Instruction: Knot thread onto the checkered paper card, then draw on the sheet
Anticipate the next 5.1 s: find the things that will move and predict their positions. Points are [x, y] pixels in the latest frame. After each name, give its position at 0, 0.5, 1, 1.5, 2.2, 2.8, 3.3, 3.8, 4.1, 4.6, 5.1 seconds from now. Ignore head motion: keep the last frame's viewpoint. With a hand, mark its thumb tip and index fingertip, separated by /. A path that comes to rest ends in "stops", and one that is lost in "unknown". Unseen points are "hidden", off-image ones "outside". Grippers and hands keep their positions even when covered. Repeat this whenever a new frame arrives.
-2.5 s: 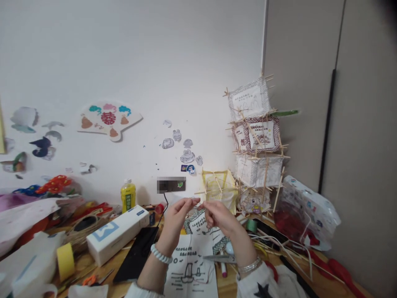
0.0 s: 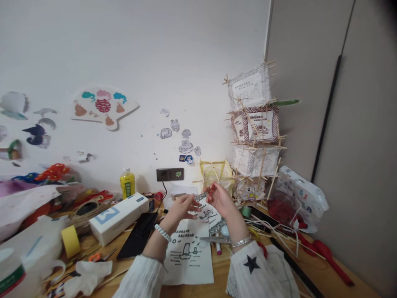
thin red thread: [202, 193] [208, 201] [211, 193] [209, 201] [201, 200] [199, 198] [199, 200] stops
left hand: [196, 193]/[198, 202] [215, 220]/[211, 214] [209, 210]/[210, 203] [205, 203]/[206, 207] [204, 201]/[198, 210] [199, 195]/[196, 199] [197, 195]/[194, 199] [200, 195]/[197, 198] [201, 198]/[197, 202] [195, 196]/[194, 199] [203, 198]/[200, 202]
right hand: [212, 181]/[212, 187] [221, 176]/[219, 180] [224, 173]/[220, 174] [226, 196]/[224, 195] [202, 200]/[201, 200] [202, 200]/[201, 202] [202, 202]/[200, 202] [200, 203]/[201, 205] [201, 203]/[200, 205] [202, 205]/[200, 207] [202, 202]/[202, 204]

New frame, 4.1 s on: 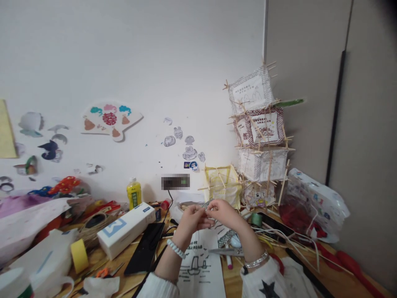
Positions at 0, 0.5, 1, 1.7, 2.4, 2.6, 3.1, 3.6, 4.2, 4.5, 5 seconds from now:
left hand: [208, 208]/[204, 212] [202, 205]/[201, 208] [210, 208]/[207, 212] [218, 223]/[212, 220] [207, 207]/[203, 211] [208, 207]/[206, 213] [204, 204]/[203, 210] [198, 202]/[198, 207] [195, 204]/[195, 206] [195, 203]/[194, 206] [190, 200]/[190, 203]

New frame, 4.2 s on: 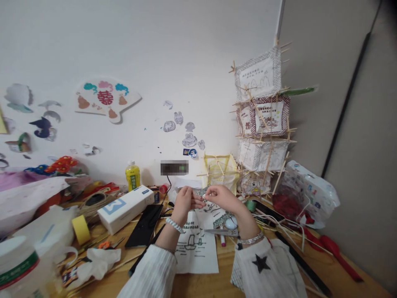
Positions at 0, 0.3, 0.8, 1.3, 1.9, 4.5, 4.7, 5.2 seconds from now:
thin red thread: [200, 195] [199, 196] [197, 191] [198, 190] [202, 181] hidden hidden hidden
left hand: [193, 188]/[193, 190] [192, 187]/[191, 190] [189, 184]/[188, 187] [187, 181]/[186, 189] [140, 179]/[139, 181] [149, 204]/[150, 205] [138, 198]/[138, 199] [131, 197]/[131, 198]
right hand: [205, 197]/[206, 200] [205, 200]/[204, 203] [205, 194]/[198, 196] [213, 191]/[212, 193] [269, 173]/[272, 179] [282, 172]/[280, 166] [313, 180]/[311, 176] [321, 186]/[324, 183]

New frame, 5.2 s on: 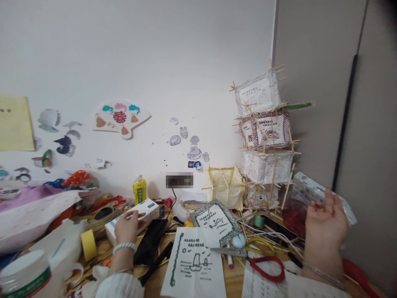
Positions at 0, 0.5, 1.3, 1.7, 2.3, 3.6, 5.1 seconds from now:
thin red thread: hidden hidden [214, 209] [209, 205] [206, 207] [206, 199] [218, 208]
left hand: [138, 211]/[138, 212] [142, 199]/[144, 198] [219, 214]/[217, 220] [209, 203]/[207, 207] [202, 194]/[203, 200] [200, 199]/[205, 208] [193, 234]/[195, 237]
right hand: [332, 201]/[335, 197] [292, 187]/[287, 181] [214, 196]/[211, 185] [211, 210]/[208, 197] [207, 209]/[212, 216] [211, 192]/[211, 202] [240, 192]/[240, 195]

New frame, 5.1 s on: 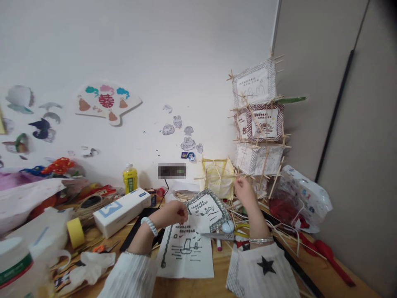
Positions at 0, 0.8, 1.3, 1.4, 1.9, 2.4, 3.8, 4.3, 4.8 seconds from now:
thin red thread: [210, 197] [193, 192] [203, 191] [205, 192] [204, 190] [200, 186] [192, 195] [194, 196] [193, 198]
left hand: [184, 221]/[185, 224] [183, 195]/[185, 192] [202, 195]/[203, 198] [206, 195]/[206, 198] [203, 193]/[201, 195] [195, 185]/[195, 190] [192, 184]/[190, 189] [192, 185]/[191, 190] [193, 190]/[191, 193]
right hand: [231, 183]/[231, 185] [201, 191]/[202, 196] [207, 183]/[208, 189] [207, 183]/[207, 189] [205, 182]/[206, 187] [209, 185]/[208, 191] [193, 199]/[195, 199] [197, 195]/[199, 202] [193, 197]/[196, 205]

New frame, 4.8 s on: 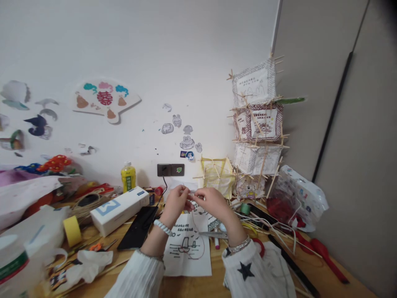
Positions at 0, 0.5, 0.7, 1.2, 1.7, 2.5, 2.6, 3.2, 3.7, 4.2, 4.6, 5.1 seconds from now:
thin red thread: [192, 197] [192, 196] [192, 195] [192, 195] [193, 195] [199, 191] [200, 192] [205, 194] [205, 193] [200, 193] stops
left hand: [191, 189]/[189, 192] [188, 185]/[188, 190] [191, 186]/[189, 190] [191, 186]/[190, 190] [190, 184]/[190, 188] [198, 188]/[197, 193] [199, 188]/[199, 194] [205, 193]/[204, 200] [206, 196]/[206, 199] [201, 190]/[199, 195] [196, 189]/[195, 191] [195, 191]/[194, 195]
right hand: [192, 196]/[195, 204] [198, 194]/[198, 200] [196, 195]/[198, 202] [198, 195]/[200, 202] [198, 193]/[197, 199] [203, 186]/[209, 192] [203, 185]/[210, 192] [210, 181]/[215, 189] [207, 185]/[212, 191] [202, 187]/[208, 194] [199, 190]/[204, 197] [201, 191]/[207, 198]

